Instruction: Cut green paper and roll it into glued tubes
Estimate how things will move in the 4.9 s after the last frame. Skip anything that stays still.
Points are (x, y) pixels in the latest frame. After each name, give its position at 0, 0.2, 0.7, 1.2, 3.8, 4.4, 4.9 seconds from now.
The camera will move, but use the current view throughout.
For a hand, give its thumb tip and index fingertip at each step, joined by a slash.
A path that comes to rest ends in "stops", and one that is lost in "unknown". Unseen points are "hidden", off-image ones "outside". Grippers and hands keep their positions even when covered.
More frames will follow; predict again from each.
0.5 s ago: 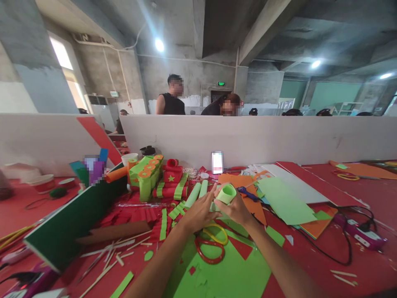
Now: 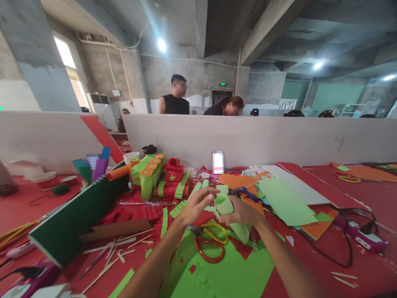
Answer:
light green paper sheet: (232, 215) (235, 225) (224, 204) (224, 187) (230, 204) (231, 206) (224, 206)
left hand: (215, 196)/(221, 193) (219, 207)/(222, 206) (209, 196)/(208, 199) (207, 192)/(204, 194) (216, 211)/(225, 200) (218, 212)/(226, 201) (207, 208)/(221, 198)
right hand: (219, 224)/(217, 213) (221, 234)/(220, 224) (228, 207)/(223, 196) (242, 195)/(236, 183) (240, 198)/(234, 195) (241, 205)/(234, 200) (233, 204)/(225, 190)

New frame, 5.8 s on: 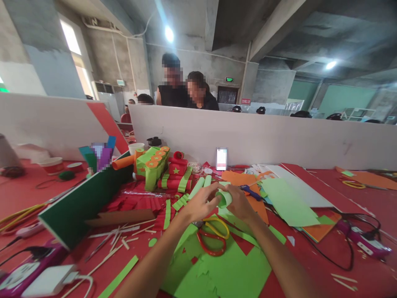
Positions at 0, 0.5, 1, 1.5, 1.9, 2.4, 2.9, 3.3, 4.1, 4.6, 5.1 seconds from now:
light green paper sheet: (226, 201) (217, 182) (212, 190) (214, 194) (218, 180) (229, 174) (255, 163) (251, 165) (249, 166) (242, 172) (242, 173)
light green paper strip: (234, 203) (234, 203) (234, 203) (234, 203) (234, 203) (234, 203) (234, 203) (234, 203) (221, 200) (220, 208) (220, 208)
light green paper tube: (197, 188) (197, 188) (197, 188) (197, 188) (197, 188) (197, 188) (197, 188) (197, 188) (197, 188) (200, 186) (201, 173)
left hand: (220, 198)/(228, 191) (204, 182)/(206, 183) (196, 171)/(200, 180) (189, 170)/(192, 178) (192, 172)/(192, 169) (205, 178)/(206, 177) (224, 213)/(227, 209) (220, 213)/(223, 212) (212, 210)/(221, 210) (196, 195)/(197, 188) (193, 179)/(192, 173)
right hand: (225, 200)/(222, 196) (236, 186)/(232, 181) (248, 179)/(248, 180) (238, 188)/(226, 186) (241, 180)/(240, 174) (244, 180)/(244, 178) (264, 173)/(265, 172) (261, 173)/(261, 170) (260, 173)/(259, 171) (255, 175)/(253, 173) (254, 176)/(254, 175)

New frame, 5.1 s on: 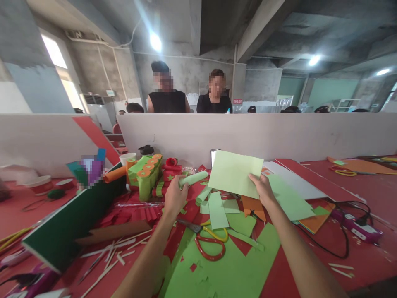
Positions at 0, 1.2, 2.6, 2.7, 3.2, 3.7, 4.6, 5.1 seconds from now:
light green paper sheet: (236, 173) (218, 204) (223, 225) (223, 225) (223, 227) (223, 225) (239, 178) (239, 166)
light green paper tube: (194, 178) (208, 187) (219, 196) (219, 196) (218, 201) (218, 200) (193, 174) (194, 185)
left hand: (188, 184)/(186, 178) (204, 186)/(198, 181) (206, 193)/(211, 189) (207, 195)/(212, 190) (211, 199)/(213, 201) (208, 197)/(210, 198) (186, 185)/(189, 175) (196, 197)/(202, 189)
right hand: (248, 174)/(248, 173) (234, 198)/(231, 190) (236, 202)/(224, 191) (236, 202)/(224, 192) (233, 204)/(225, 200) (232, 203)/(230, 205) (255, 176)/(253, 174) (254, 177)/(255, 172)

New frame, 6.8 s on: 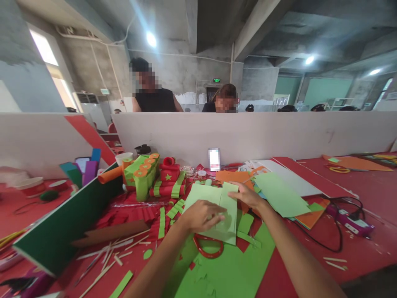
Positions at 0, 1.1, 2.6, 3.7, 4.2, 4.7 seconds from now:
light green paper sheet: (210, 207) (208, 232) (224, 225) (231, 245) (231, 243) (218, 175)
light green paper strip: (228, 207) (228, 212) (216, 194) (208, 219) (210, 214) (193, 181)
left hand: (223, 215)/(227, 211) (211, 196)/(211, 194) (208, 191)/(210, 184) (217, 212)/(217, 210) (217, 210)/(213, 218) (197, 179)/(199, 182)
right hand: (229, 194)/(226, 183) (215, 199)/(211, 196) (226, 187)/(223, 183) (217, 202)/(212, 200) (221, 198)/(214, 192) (225, 192)/(218, 190)

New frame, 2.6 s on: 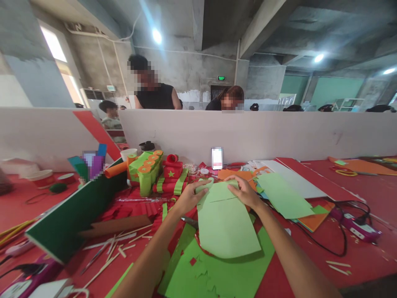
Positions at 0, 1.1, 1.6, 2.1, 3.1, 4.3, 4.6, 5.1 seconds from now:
light green paper sheet: (226, 223) (232, 243) (232, 241) (221, 173) (228, 163) (234, 170) (233, 170) (213, 159)
light green paper strip: (218, 192) (209, 217) (211, 212) (195, 178) (207, 167) (209, 173) (211, 179) (197, 167)
left hand: (210, 190)/(213, 182) (219, 210)/(218, 209) (219, 208)/(214, 216) (199, 177)/(202, 180) (208, 168)/(211, 174) unknown
right hand: (228, 186)/(226, 182) (219, 201)/(214, 198) (223, 196)/(216, 190) (228, 190)/(221, 189) (212, 179)/(209, 182) (214, 180)/(212, 187) (213, 181)/(214, 184) (203, 219)/(201, 211)

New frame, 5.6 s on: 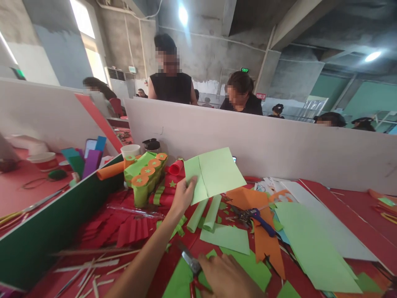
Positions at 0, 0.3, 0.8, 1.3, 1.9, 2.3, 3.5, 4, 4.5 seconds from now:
light green paper sheet: (219, 173) (220, 172) (216, 172) (223, 176) (225, 177) (225, 177) (226, 179) (230, 181) (229, 181)
light green paper strip: (195, 178) (197, 178) (195, 178) (203, 183) (204, 183) (203, 183) (206, 184) stops
red and yellow scissors: (196, 271) (218, 264) (229, 238) (225, 230) (226, 229) stops
left hand: (197, 179)/(197, 186) (198, 178)/(199, 185) (194, 178)/(197, 182) (202, 181)/(203, 189) (203, 182)/(205, 188) (203, 182)/(204, 189) (205, 183)/(205, 191) stops
right hand: (208, 296)/(200, 271) (231, 289)/(219, 262) (230, 243)/(225, 230) (221, 230)/(216, 225) (221, 227)/(217, 222) (221, 228)/(218, 221) stops

